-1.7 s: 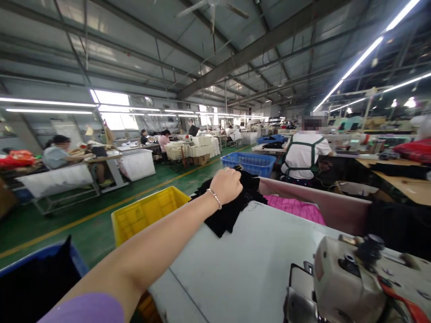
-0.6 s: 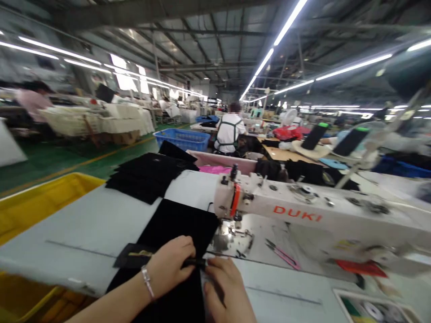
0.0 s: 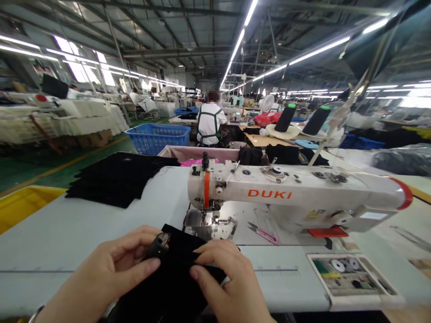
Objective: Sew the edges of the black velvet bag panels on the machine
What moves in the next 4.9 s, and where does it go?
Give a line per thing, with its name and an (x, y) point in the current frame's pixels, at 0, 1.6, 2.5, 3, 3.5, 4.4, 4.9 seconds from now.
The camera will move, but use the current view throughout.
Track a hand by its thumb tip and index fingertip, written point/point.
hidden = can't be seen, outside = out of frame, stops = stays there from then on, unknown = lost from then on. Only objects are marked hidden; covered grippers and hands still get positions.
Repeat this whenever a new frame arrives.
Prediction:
black velvet zippered bag panel: (172, 278) (177, 281) (138, 292) (153, 241) (154, 235) (154, 237) (157, 235)
left hand: (161, 258)/(167, 243) (161, 267)/(162, 263) (172, 254)/(168, 262) (201, 216)/(200, 213) (193, 225)/(206, 224) (198, 225)/(206, 224) (190, 270)/(200, 233)
right hand: (198, 269)/(193, 269) (193, 274)/(187, 262) (168, 307)/(155, 292) (201, 242)/(202, 244) (203, 241)/(200, 244) (207, 241)/(201, 244) (201, 262)/(196, 261)

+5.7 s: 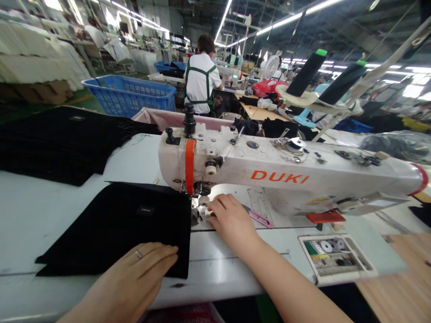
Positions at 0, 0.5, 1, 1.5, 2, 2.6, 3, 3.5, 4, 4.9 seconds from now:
black velvet zippered bag panel: (121, 229) (126, 227) (129, 225) (129, 225) (127, 228) (128, 217) (132, 209) (133, 209) (133, 197) (135, 171)
left hand: (158, 270)/(180, 261) (165, 257)/(169, 248) (154, 252)/(164, 237) (153, 254)/(164, 240) (159, 272)/(185, 258) (164, 254)/(187, 245) (167, 250)/(187, 247) (168, 255)/(185, 256) (173, 235)/(186, 238) (182, 198)/(186, 202)
right hand: (211, 213)/(208, 209) (189, 274)/(190, 266) (183, 279)/(188, 271) (186, 272)/(183, 280) (185, 275)/(181, 281) (180, 264)/(185, 273) (185, 258)/(184, 262) (190, 259)/(187, 265) (191, 248)/(186, 241) (195, 219)/(190, 210)

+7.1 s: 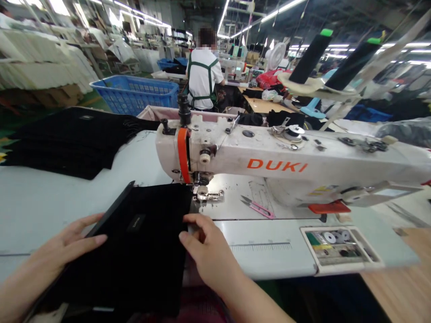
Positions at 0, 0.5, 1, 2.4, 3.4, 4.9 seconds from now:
black velvet zippered bag panel: (131, 251) (133, 249) (138, 244) (143, 233) (153, 188) (127, 227)
right hand: (184, 236)/(182, 220) (175, 315)/(168, 313) (150, 322)/outside (181, 284)/(175, 289) (194, 229)/(187, 221) (209, 201)/(207, 203)

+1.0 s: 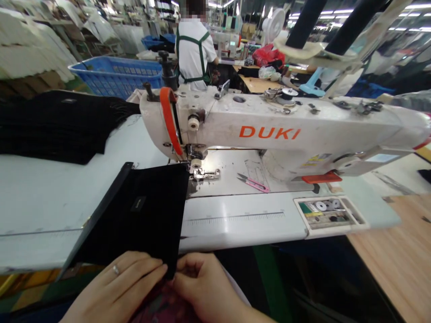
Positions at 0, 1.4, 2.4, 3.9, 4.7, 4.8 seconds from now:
black velvet zippered bag panel: (138, 220) (142, 210) (148, 169) (126, 205) (130, 210) (131, 210)
left hand: (142, 285)/(165, 275) (167, 260)/(178, 259) (175, 198)/(190, 200) (167, 197)/(184, 191) (159, 212)/(194, 202) (159, 213)/(194, 204)
right hand: (156, 280)/(164, 285) (181, 249)/(177, 253) (192, 205)/(185, 199) (206, 180)/(203, 182) (197, 227)/(189, 232) (197, 229)/(190, 235)

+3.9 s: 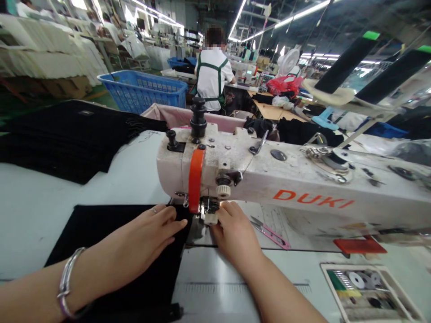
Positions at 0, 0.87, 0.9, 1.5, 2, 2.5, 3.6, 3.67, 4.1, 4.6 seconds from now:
black velvet zippered bag panel: (114, 251) (118, 262) (119, 262) (120, 263) (123, 244) (133, 208) (136, 199) (136, 197) (138, 189) (139, 189)
left hand: (166, 240)/(187, 232) (153, 261)/(197, 251) (153, 264)/(197, 256) (174, 302)/(190, 271) (176, 282)/(191, 262) (185, 235)/(194, 223) (189, 221)/(193, 223) (189, 220)/(193, 223) (188, 209)/(192, 212) (189, 208)/(189, 215)
right hand: (214, 219)/(210, 221) (198, 293)/(187, 302) (197, 297)/(188, 307) (198, 293)/(192, 298) (198, 259)/(187, 252) (207, 235)/(193, 223) (201, 227)/(196, 232) (202, 227)/(196, 231) (206, 223)/(197, 224) (206, 224)/(197, 225)

